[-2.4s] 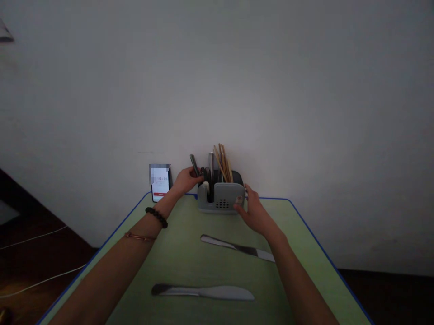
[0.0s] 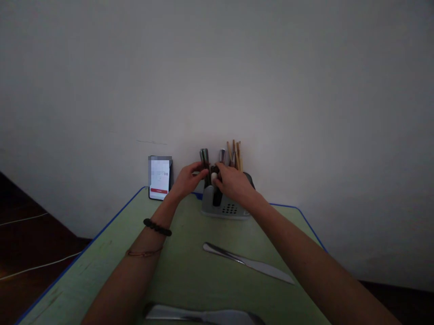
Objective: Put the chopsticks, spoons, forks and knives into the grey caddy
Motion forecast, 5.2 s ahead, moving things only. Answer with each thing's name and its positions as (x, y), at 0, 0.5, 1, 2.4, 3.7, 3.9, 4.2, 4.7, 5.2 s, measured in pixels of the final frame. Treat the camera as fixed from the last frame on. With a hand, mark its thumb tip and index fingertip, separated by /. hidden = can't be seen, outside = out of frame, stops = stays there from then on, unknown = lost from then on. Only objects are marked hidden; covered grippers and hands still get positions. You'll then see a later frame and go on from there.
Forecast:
silver table knife: (246, 262) (246, 262) (246, 262) (235, 253) (262, 234) (270, 223) (255, 215) (251, 218) (268, 193)
left hand: (209, 170)/(210, 166) (209, 170)/(208, 166) (209, 174)/(205, 168) (199, 250)/(204, 242) (226, 230)/(224, 222) (224, 224)/(220, 227) (228, 234)/(231, 239) (227, 251)/(212, 255) (209, 191)/(211, 188)
right hand: (217, 178)/(215, 169) (217, 176)/(217, 169) (222, 176)/(219, 173) (235, 264)/(232, 255) (249, 242)/(250, 243) (262, 225)/(260, 228) (284, 206)/(276, 209) (273, 222)/(264, 215) (325, 188)/(303, 192)

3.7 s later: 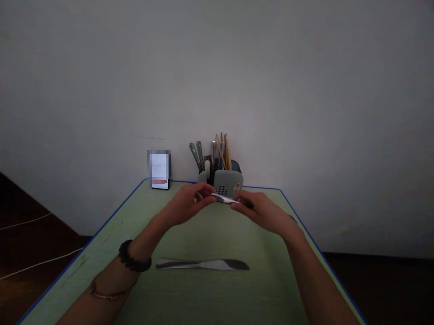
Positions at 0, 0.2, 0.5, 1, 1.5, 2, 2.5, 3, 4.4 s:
silver table knife: (245, 205) (252, 196) (240, 191) (237, 194) (248, 171) (225, 144) (220, 154) (220, 146) (213, 154)
left hand: (215, 197)/(214, 194) (214, 193)/(212, 198) (217, 199)/(220, 206) (216, 211)/(206, 216) (202, 173)/(204, 172) (210, 162)/(212, 155) (211, 164)/(210, 158) (207, 161)/(208, 160) (209, 170)/(213, 156)
right hand: (232, 204)/(234, 207) (240, 190)/(240, 194) (253, 175)/(250, 179) (247, 186)/(243, 184) (276, 158)/(265, 164) (231, 126)/(231, 133) (221, 139)/(221, 144) (221, 128)/(220, 133) (219, 148)/(212, 135)

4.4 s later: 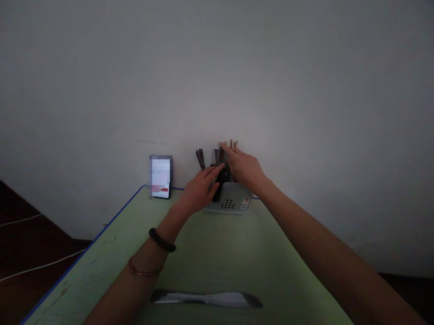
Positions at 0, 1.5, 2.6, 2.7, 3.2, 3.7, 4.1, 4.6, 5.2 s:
silver table knife: (206, 299) (206, 299) (260, 252) (266, 251) (247, 222) (243, 219) (246, 215) (239, 216) (238, 217)
left hand: (217, 183)/(223, 166) (206, 210)/(206, 198) (208, 240)/(208, 231) (211, 242)/(212, 233) (233, 238)/(234, 248) (229, 235)/(214, 250) (227, 224)/(217, 236) (224, 228)/(212, 231) (222, 225)/(217, 226)
right hand: (230, 157)/(222, 142) (221, 283)/(220, 263) (241, 240)/(239, 242) (245, 228)/(244, 233) (267, 200)/(264, 199) (270, 197)/(261, 201) (273, 195)/(265, 204) (263, 202)/(258, 200) (268, 197)/(260, 200)

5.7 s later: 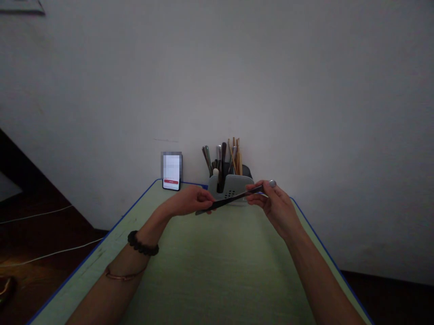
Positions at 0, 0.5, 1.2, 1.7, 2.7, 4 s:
silver table knife: (235, 198) (237, 197) (249, 191) stops
left hand: (215, 205)/(215, 210) (214, 204)/(212, 208) (221, 162)/(220, 161) (217, 147)/(216, 148) (223, 178)/(221, 176) (223, 163)/(223, 167)

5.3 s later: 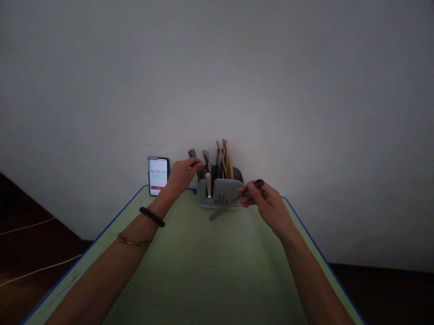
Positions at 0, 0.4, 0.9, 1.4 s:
shiny steel spoon: (207, 160) (207, 160) (208, 161) (200, 152)
left hand: (202, 163)/(203, 164) (210, 167)/(209, 169) (207, 145)/(203, 146) (199, 130)/(199, 131)

